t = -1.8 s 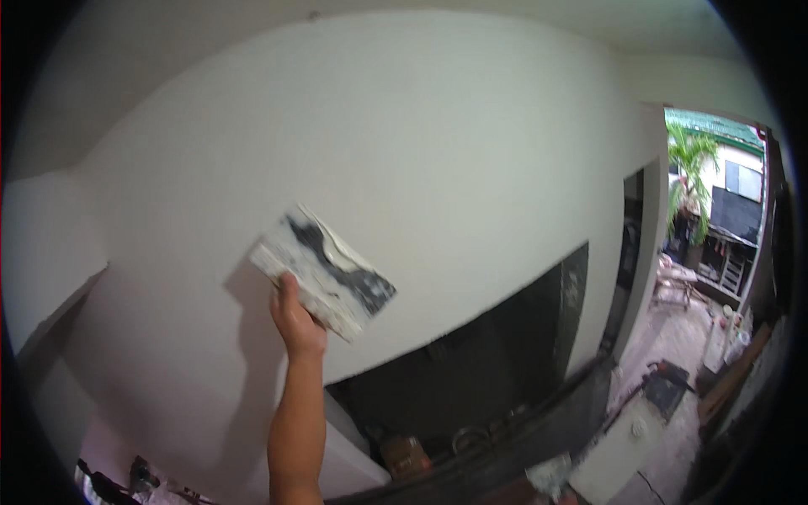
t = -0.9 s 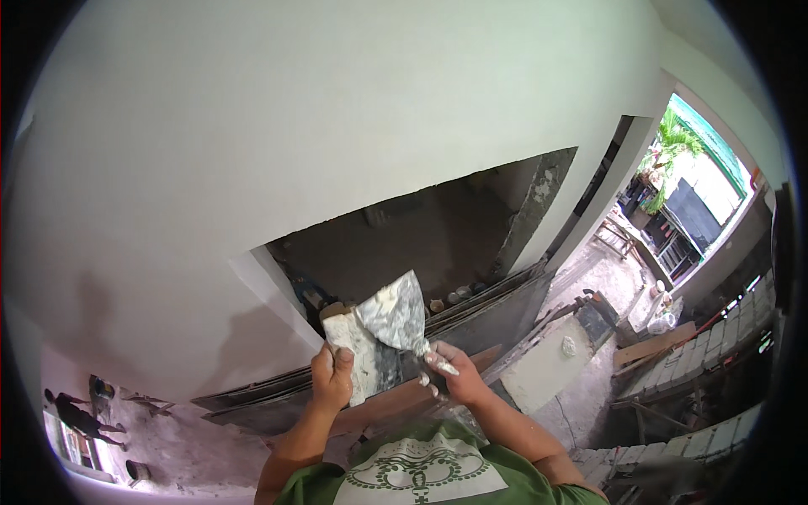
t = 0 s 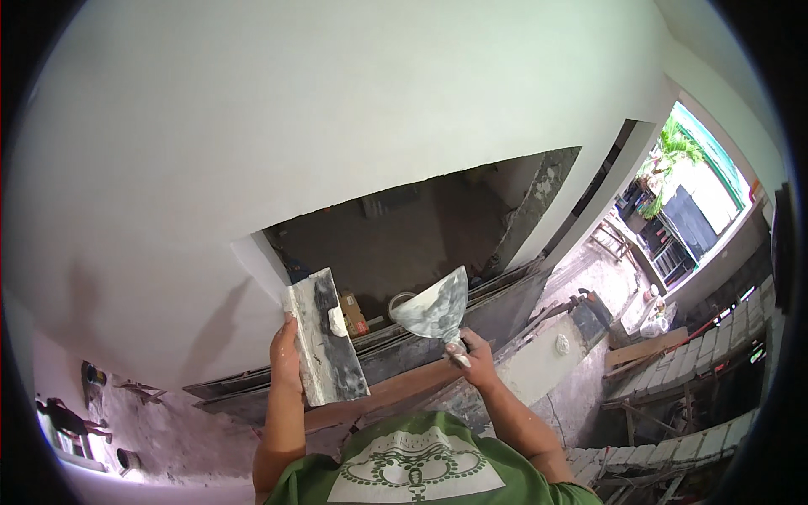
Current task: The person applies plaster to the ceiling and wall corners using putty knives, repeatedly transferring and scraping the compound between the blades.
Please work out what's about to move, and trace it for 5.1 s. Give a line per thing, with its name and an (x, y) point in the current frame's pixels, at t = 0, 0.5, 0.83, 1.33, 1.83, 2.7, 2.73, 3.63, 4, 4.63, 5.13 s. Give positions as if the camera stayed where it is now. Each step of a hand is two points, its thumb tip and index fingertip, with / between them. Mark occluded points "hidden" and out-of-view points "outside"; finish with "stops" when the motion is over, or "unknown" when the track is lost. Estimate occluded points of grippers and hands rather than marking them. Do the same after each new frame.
wide rectangular plaster scraper: (327, 337) (313, 368) (298, 368) (328, 372) (372, 357) hidden hidden hidden hidden hidden outside
putty knife with handle: (437, 312) (407, 355) (362, 389) (368, 361) (405, 343) hidden hidden hidden hidden hidden hidden
left hand: (291, 318)/(311, 311) (275, 348)/(289, 340) (279, 374)/(285, 363) (322, 382)/(319, 372) (339, 339)/(353, 331) unknown
right hand: (443, 349)/(446, 340) (429, 382)/(430, 381) (391, 420)/(396, 408) (393, 393)/(396, 389) (440, 341)/(434, 322) (509, 377)/(511, 373) (510, 378)/(513, 374) (506, 391)/(516, 384) (508, 394)/(516, 387) (509, 386)/(513, 384) (506, 342)/(506, 339)

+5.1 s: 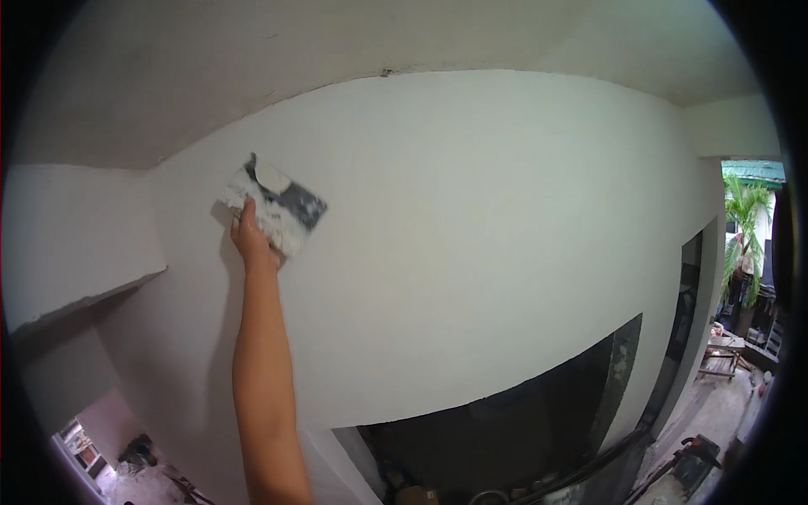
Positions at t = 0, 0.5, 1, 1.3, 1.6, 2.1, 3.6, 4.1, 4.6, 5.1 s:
wide rectangular plaster scraper: (274, 206) (270, 297) (272, 301) (274, 300) (272, 301) (277, 299) (284, 308) (382, 320) (349, 142) (333, 99)
putty knife with handle: hidden (458, 266) (253, 116) (255, 99) (298, 79) (281, 111) (388, 250) (547, 306) (502, 261) (504, 267)
left hand: (251, 201)/(250, 195) (250, 297)/(249, 284) (263, 303)/(261, 295) (268, 304)/(267, 297) (265, 305)/(263, 296) (271, 305)/(271, 303) (262, 306)/(275, 297) (342, 324)/(358, 304) (328, 152)/(323, 152) (320, 98)/(313, 102)
right hand: outside (473, 323)/(482, 307) (282, 137)/(303, 129) (282, 115)/(303, 104) (327, 99)/(348, 89) (299, 108)/(310, 93) (408, 310)/(433, 309) (566, 330)/(571, 341) (518, 291)/(523, 292) (507, 290)/(514, 281)

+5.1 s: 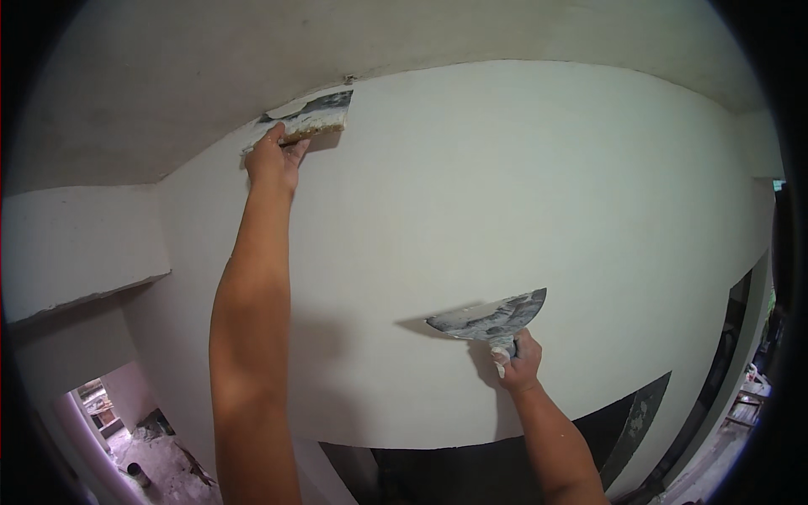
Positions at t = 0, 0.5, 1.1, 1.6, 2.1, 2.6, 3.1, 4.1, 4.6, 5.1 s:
wide rectangular plaster scraper: (302, 121) (305, 115) (300, 97) (295, 97) (275, 147) (286, 138) (275, 114) (261, 143) (250, 125) (194, 185)
putty knife with handle: (492, 319) (495, 322) (487, 327) (482, 330) (488, 334) (493, 336) (493, 336) (497, 341) (490, 349) (501, 315)
left hand: (283, 124)/(284, 125) (285, 115)/(285, 120) (272, 95)/(273, 100) (272, 93)/(272, 97) (249, 151)/(249, 146) (263, 139)/(260, 139) (251, 110)/(251, 111) (238, 147)/(235, 146) (232, 128)/(229, 129) (165, 187)/(167, 172)

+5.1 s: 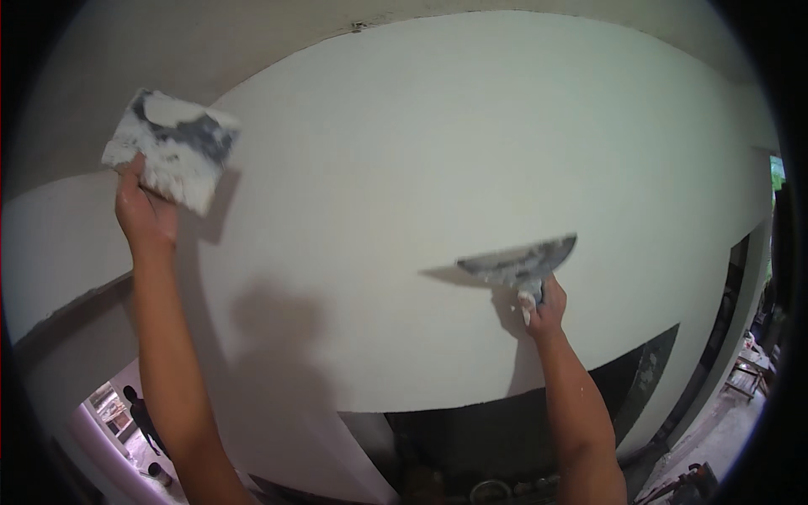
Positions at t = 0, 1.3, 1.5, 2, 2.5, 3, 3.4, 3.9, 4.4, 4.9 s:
wide rectangular plaster scraper: (173, 149) (402, 485) (399, 476) (415, 478) (444, 482) (421, 466) (391, 411) (386, 300) (396, 306) (397, 308)
putty knife with handle: (521, 264) (463, 429) (527, 433) (531, 434) (516, 475) (475, 490) (548, 319) (409, 27) (381, 13) outside
left hand: (141, 156)/(143, 141) (376, 487)/(387, 464) (367, 460)/(386, 450) (371, 458)/(390, 445) (431, 490)/(426, 463) (410, 466)/(410, 447) (373, 403)/(377, 387) (355, 295)/(369, 286) (369, 313)/(380, 291) (375, 311)/(381, 286)
right hand: (519, 293)/(531, 284) (473, 492)/(472, 491) (498, 495)/(511, 478) (549, 474)/(566, 449) (560, 502)/(576, 486) outside/(559, 498) (636, 379)/(643, 356) (478, 10)/outside outside outside

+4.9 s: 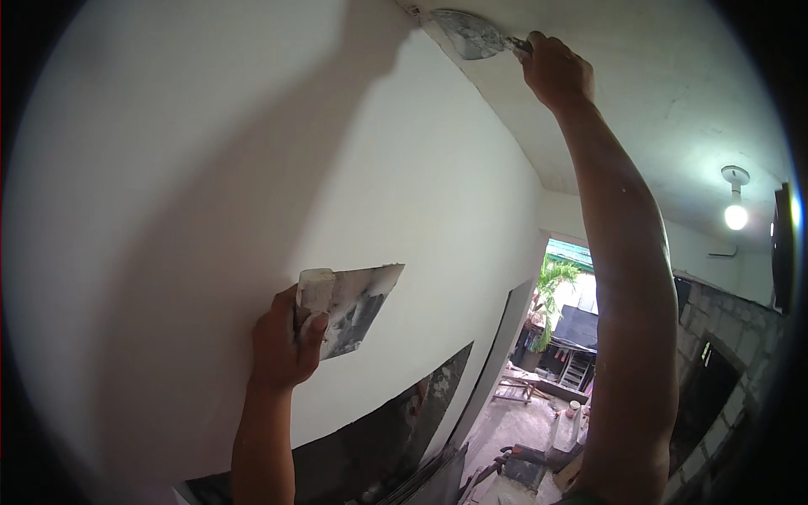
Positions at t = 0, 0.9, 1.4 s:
wide rectangular plaster scraper: (346, 309) (378, 408) (416, 398)
putty knife with handle: (473, 35) (449, 377) (476, 363)
left hand: (324, 314)/(300, 285) (341, 369)/(358, 345) (403, 381)/(376, 372)
right hand: (525, 52)/(535, 46) (527, 365)/(513, 349) (535, 350)/(539, 331)

